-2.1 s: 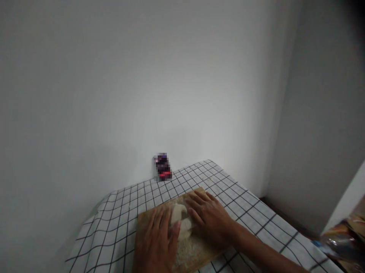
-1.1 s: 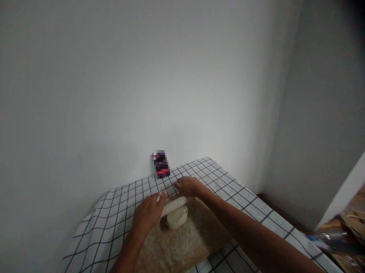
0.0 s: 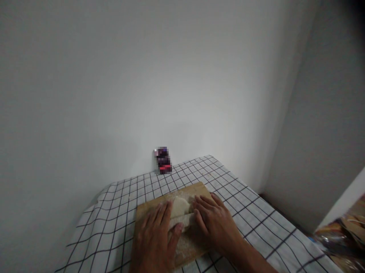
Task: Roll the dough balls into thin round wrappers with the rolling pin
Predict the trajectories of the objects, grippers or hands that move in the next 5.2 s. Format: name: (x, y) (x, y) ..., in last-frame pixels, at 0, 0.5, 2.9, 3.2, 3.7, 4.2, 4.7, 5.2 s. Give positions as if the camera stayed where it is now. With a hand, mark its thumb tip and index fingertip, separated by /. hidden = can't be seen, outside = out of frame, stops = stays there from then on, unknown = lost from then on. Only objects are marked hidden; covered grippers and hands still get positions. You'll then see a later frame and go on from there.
pale wooden rolling pin: (184, 221) (184, 229) (173, 201) (178, 212) (179, 220) (175, 202) (177, 211) (178, 214)
round piece of dough: (181, 210) (181, 212) (177, 214) (178, 218) (178, 214) (177, 213) (178, 216) (179, 218)
left hand: (177, 224)/(173, 203) (175, 238)/(172, 213) (165, 194)/(166, 189) (168, 209)/(168, 200) (170, 221)/(167, 208) unknown
right hand: (196, 210)/(189, 208) (197, 221)/(188, 211) (182, 185)/(182, 181) (187, 201)/(185, 201) (186, 207)/(186, 203) (177, 185)/(180, 183) (184, 199)/(184, 195) (182, 198)/(185, 201)

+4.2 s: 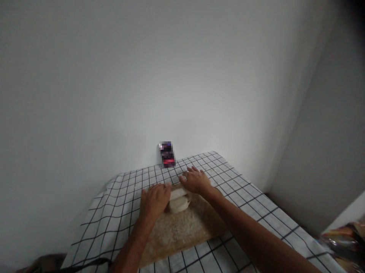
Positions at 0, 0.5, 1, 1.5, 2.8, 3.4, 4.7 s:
pale wooden rolling pin: (177, 193) (179, 201) (179, 203) (176, 194) (181, 196) (183, 208) (183, 214)
right hand: (180, 177)/(183, 176) (186, 191)/(186, 187) (184, 190)/(187, 193) (182, 179)/(185, 184) (189, 184)/(190, 189) (191, 199)/(189, 195) (190, 212)/(189, 202)

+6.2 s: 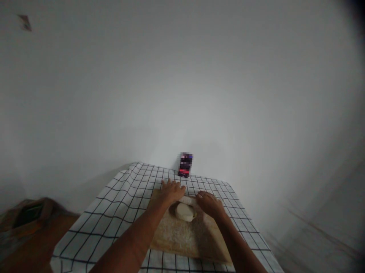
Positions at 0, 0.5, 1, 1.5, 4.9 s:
pale wooden rolling pin: (186, 200) (188, 203) (186, 214) (188, 219) (188, 201)
left hand: (183, 187)/(181, 188) (181, 191)/(181, 191) (181, 202)/(183, 196) (183, 211)/(185, 200) (180, 192)/(180, 191)

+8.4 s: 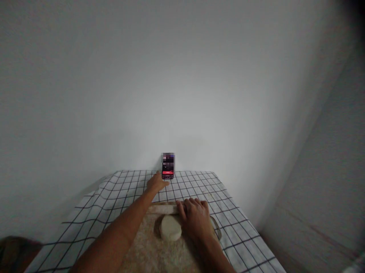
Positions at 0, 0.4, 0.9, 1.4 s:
left hand: (168, 182)/(163, 174) (168, 178)/(164, 172) (168, 174)/(164, 167) (170, 183)/(168, 186)

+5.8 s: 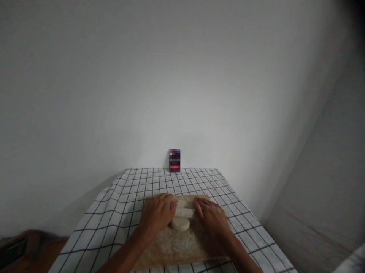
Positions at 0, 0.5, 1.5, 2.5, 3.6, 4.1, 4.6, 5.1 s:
pale wooden rolling pin: (184, 212) (184, 224) (182, 205) (184, 212) (184, 206) (184, 206) (183, 207) (184, 227)
left hand: (172, 201)/(173, 201) (173, 215)/(175, 205) (169, 196)/(173, 197) (172, 202)/(175, 204) (172, 195)/(173, 198) unknown
right hand: (197, 204)/(193, 208) (198, 220)/(192, 216) (194, 194)/(193, 199) (197, 205)/(193, 206) (194, 195)/(192, 197) unknown

